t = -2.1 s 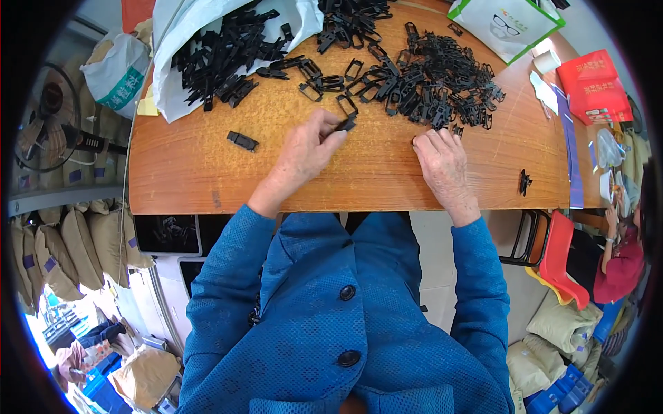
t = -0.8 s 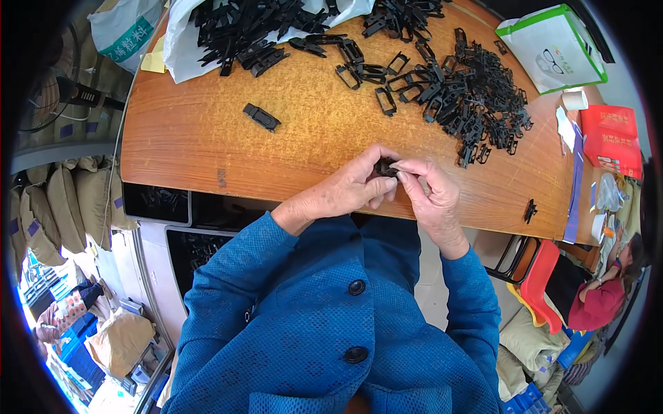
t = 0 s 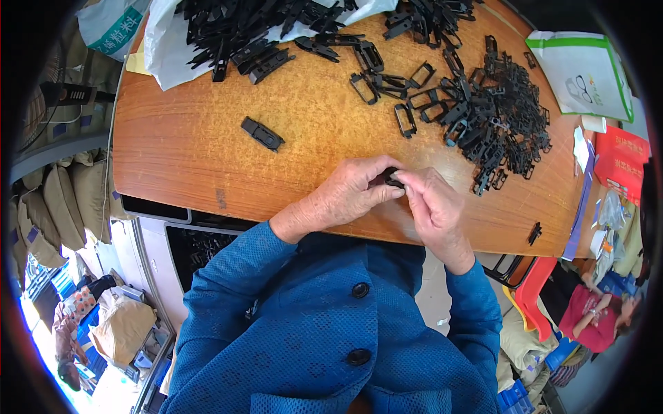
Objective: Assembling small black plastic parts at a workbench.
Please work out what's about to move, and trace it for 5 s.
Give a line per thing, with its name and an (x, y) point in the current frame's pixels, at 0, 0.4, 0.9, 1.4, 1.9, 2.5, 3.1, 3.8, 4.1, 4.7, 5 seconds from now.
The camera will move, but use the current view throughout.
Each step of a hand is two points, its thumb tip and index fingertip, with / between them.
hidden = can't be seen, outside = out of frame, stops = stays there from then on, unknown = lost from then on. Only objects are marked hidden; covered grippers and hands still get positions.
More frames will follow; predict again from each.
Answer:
black plastic rectangular frame: (392, 178) (390, 163) (393, 187) (401, 201) (406, 222) (390, 224) (368, 195) (337, 155) stops
long black plastic lever: hidden hidden hidden (369, 159) (388, 207) (376, 212) hidden hidden hidden hidden hidden
black plastic rectangular frame: (405, 120) (405, 120) (405, 120) (405, 120) (405, 120) (405, 120) (405, 120) (392, 131) (418, 178) (428, 194) (414, 179)
small black plastic insert: hidden hidden hidden hidden hidden hidden (480, 190) (479, 182) (447, 193) (434, 199) (417, 186)
left hand: (400, 193)/(402, 173) (390, 172)/(387, 154) (276, 88)/(269, 75) (356, 167)/(358, 147) (378, 212)/(394, 205) (391, 222)/(393, 182) (368, 163)/(382, 147) (390, 141)/(397, 126) (421, 194)/(430, 164) (425, 211)/(432, 188) (416, 197)/(421, 176)
right hand: (408, 187)/(404, 175) (406, 178)/(405, 162) (401, 192)/(402, 178) (413, 201)/(411, 182) (412, 217)/(409, 206) (404, 220)/(403, 206) (474, 198)/(485, 197) (478, 196)/(482, 191) (446, 204)/(455, 190) (434, 209)/(441, 204) (425, 201)/(424, 194)

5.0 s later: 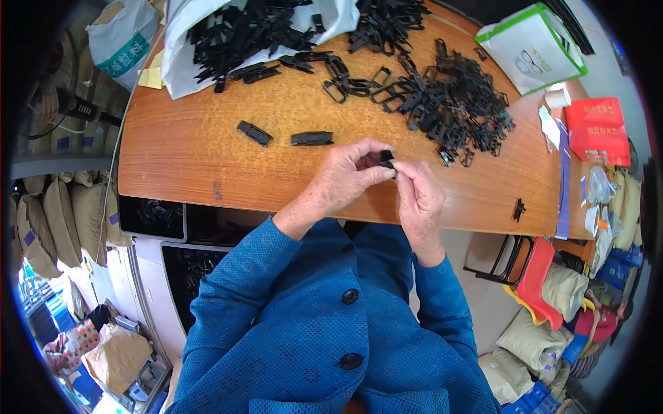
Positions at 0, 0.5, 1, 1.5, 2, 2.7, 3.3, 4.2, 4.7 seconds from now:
black plastic rectangular frame: (384, 158) (371, 149) (369, 158) (371, 188) (364, 193) (328, 169) (277, 151) stops
long black plastic lever: (262, 73) (262, 73) (308, 97) (358, 179) (357, 193) hidden hidden hidden hidden
black plastic rectangular frame: (335, 91) (335, 91) (335, 91) (335, 91) (335, 91) (335, 91) (344, 99) (387, 174) (385, 178)
small black plastic insert: hidden hidden hidden hidden hidden hidden (439, 163) (435, 177) (442, 167)
small black plastic insert: hidden hidden hidden hidden hidden hidden (437, 165) (430, 180) (427, 173)
left hand: (389, 174)/(391, 156) (317, 111)/(311, 97) (300, 102)/(296, 102) (363, 159)/(360, 171) (375, 196)/(373, 178) (341, 174)/(339, 168) (332, 109)/(336, 97) (376, 180)/(380, 175) (378, 186)/(383, 162)
right hand: (397, 175)/(395, 167) (379, 160)/(379, 144) (377, 167)/(376, 152) (378, 195)/(379, 185) (380, 202)/(376, 193) (386, 189)/(392, 183) (452, 178)/(450, 171) (450, 190)/(445, 178) (447, 181)/(445, 174)

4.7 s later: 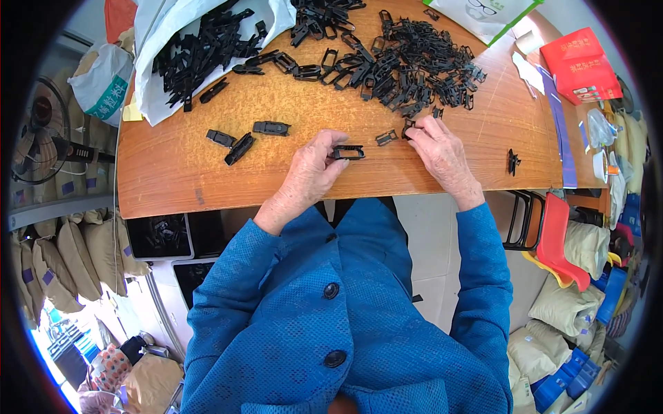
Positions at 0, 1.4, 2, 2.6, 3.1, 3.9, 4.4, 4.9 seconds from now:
black plastic rectangular frame: (348, 152) (328, 139) (337, 131) (320, 151) (328, 164) (322, 154) (309, 136) (309, 136)
long black plastic lever: (249, 69) (249, 69) (270, 92) (308, 148) (317, 163) hidden hidden hidden
left hand: (344, 162)/(343, 137) (297, 111)/(295, 98) (266, 104)/(255, 93) (302, 155)/(313, 137) (321, 179)/(327, 142) (334, 164)/(336, 140) (316, 80)/(311, 68) (304, 80)/(304, 68)
right hand: (418, 142)/(413, 135) (338, 150)/(335, 136) (344, 139)/(342, 126) (331, 153)/(328, 146) (334, 169)/(332, 161) (344, 159)/(345, 152) (402, 147)/(394, 132) (400, 130)/(401, 126)

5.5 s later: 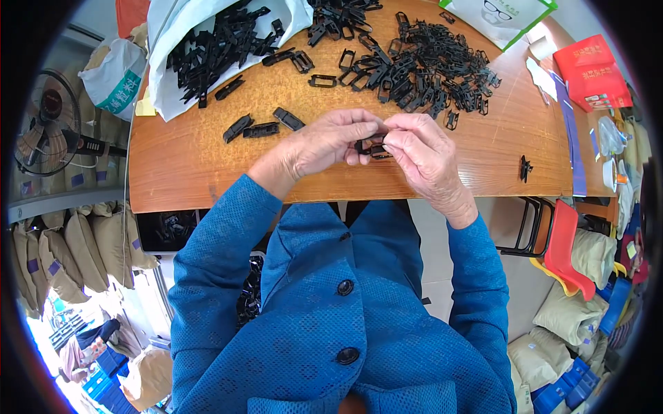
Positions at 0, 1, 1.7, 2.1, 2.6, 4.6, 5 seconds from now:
black plastic rectangular frame: (370, 146) (350, 125) (347, 125) (347, 147) (354, 159) (290, 135) (290, 135)
long black plastic lever: (278, 57) (278, 57) (301, 88) (335, 135) (338, 158) hidden hidden
black plastic rectangular frame: (322, 81) (322, 81) (322, 81) (322, 81) (322, 81) (322, 81) (336, 89)
small black plastic insert: hidden hidden hidden (449, 119) (449, 119) (455, 117) (426, 116)
left hand: (375, 121)/(384, 129) (332, 105)/(330, 104) (300, 84)/(304, 89) (337, 118)/(340, 130) (351, 138)/(345, 147) (308, 86)/(313, 69) (328, 97)/(332, 84)
right hand: (392, 141)/(394, 138) (370, 142)/(363, 126) (364, 136)/(359, 123) (362, 152)/(358, 140) (366, 163)/(362, 152) (459, 127)/(462, 125) (431, 132)/(431, 128)

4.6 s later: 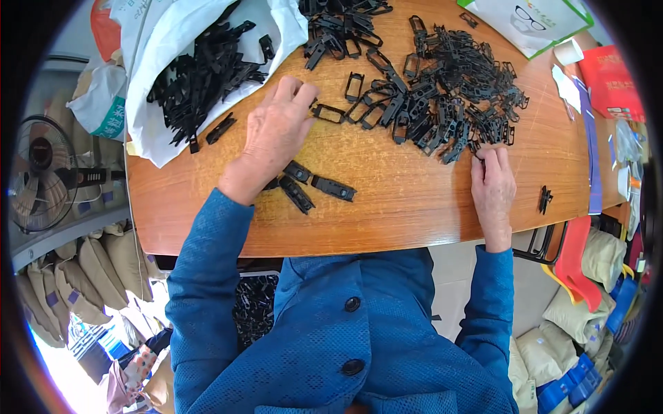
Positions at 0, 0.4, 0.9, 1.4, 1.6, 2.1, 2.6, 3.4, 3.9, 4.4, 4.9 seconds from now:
black plastic rectangular frame: (328, 113) (341, 126) (378, 194) (373, 181) (361, 176) (363, 172) (366, 169) (354, 199) (361, 206) (360, 204) (346, 204)
small black plastic insert: (477, 149) (447, 168) (389, 215) hidden hidden hidden hidden hidden hidden hidden hidden
long black plastic lever: hidden hidden hidden hidden hidden hidden hidden (338, 187) (354, 198) (349, 200) (335, 203)
left hand: (308, 118)/(312, 98) (331, 136)/(336, 121) (379, 208)/(384, 182) (375, 189)/(373, 171) (335, 148)/(336, 134) (289, 92)/(302, 84) (248, 81)/(242, 66) (337, 210)/(358, 174) (338, 205)/(363, 185) (350, 214)/(362, 178) (360, 215)/(353, 168)
right hand: (479, 158)/(483, 156) (450, 177)/(451, 174) (399, 205)/(400, 203) (383, 196)/(383, 183) (374, 186)/(370, 172) (372, 178)/(367, 162) (376, 175)/(372, 160) (368, 202)/(362, 189) (374, 208)/(368, 197) (374, 207)/(369, 197) (367, 202)/(364, 188)

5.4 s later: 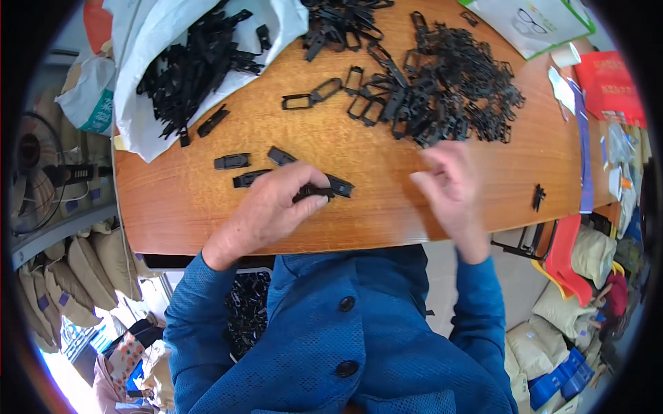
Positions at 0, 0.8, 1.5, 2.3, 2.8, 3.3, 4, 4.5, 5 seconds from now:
black plastic rectangular frame: (314, 191) (279, 198) stops
black plastic rectangular frame: (297, 101) (298, 119) (388, 180) (420, 182) (406, 175) (408, 196) (407, 253) (380, 192) (375, 209)
small black plastic insert: hidden (460, 144) (454, 142) (450, 149) (422, 169) (429, 176) (460, 217) (423, 183) (388, 207)
left hand: (321, 199)/(322, 179) (296, 126)/(290, 111) (391, 176)/(387, 180) (423, 176)/(415, 137) (417, 165)/(412, 159) (419, 180)/(420, 176) (417, 226)/(403, 228) (385, 188)/(385, 153) (389, 217)/(381, 170)
right hand: (417, 176)/(421, 155) (455, 148)/(467, 141) (460, 143)/(465, 138) (463, 146)/(462, 144) (430, 165)/(422, 158) (444, 169)/(416, 145) (471, 218)/(456, 206) (430, 189)/(425, 179) (392, 210)/(392, 208)

